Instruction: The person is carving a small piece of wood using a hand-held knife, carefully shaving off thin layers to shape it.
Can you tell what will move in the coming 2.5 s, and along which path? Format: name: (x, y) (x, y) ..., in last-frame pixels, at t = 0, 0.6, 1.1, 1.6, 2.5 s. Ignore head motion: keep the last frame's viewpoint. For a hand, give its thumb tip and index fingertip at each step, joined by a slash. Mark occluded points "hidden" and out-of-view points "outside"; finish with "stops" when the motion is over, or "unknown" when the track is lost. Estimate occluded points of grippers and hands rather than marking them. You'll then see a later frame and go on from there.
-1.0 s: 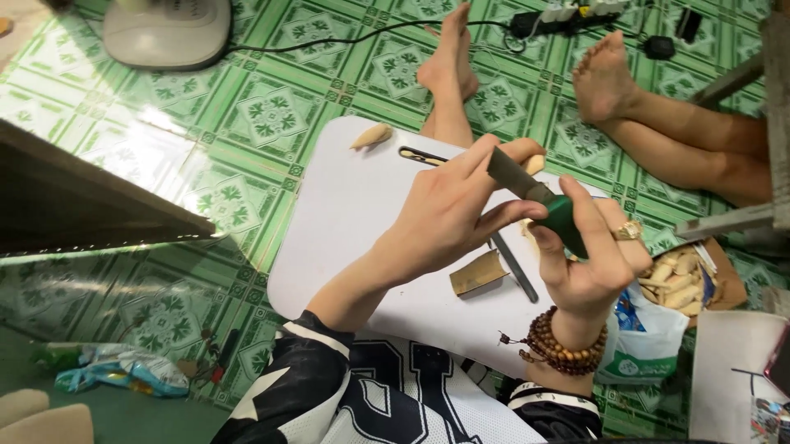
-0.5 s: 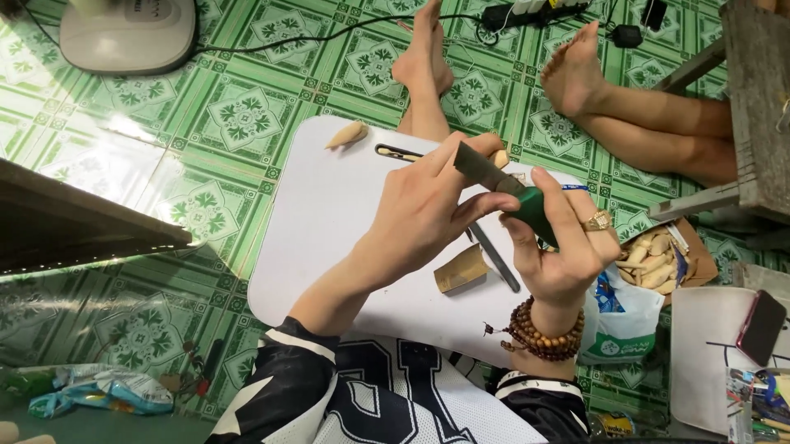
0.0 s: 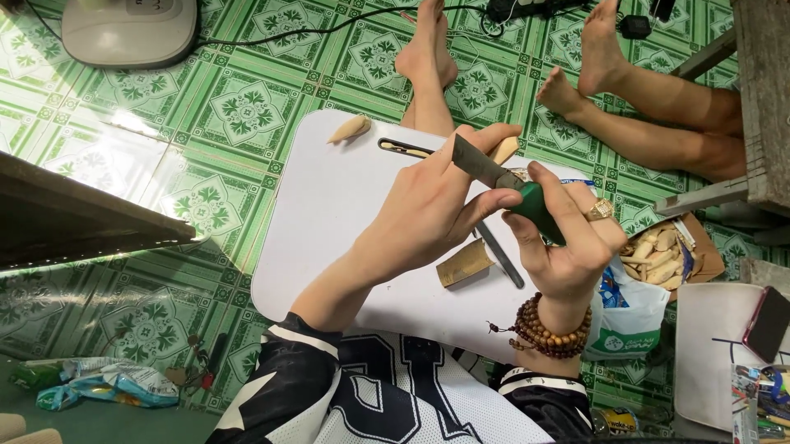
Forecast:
left hand: (518, 198)/(511, 129) (522, 207)/(518, 137) (519, 210)/(514, 140) (520, 206)/(519, 137) (509, 213)/(527, 160)
right hand: (502, 205)/(533, 165) (504, 208)/(535, 167) (505, 211)/(541, 166) (507, 205)/(544, 164) (521, 209)/(551, 167)

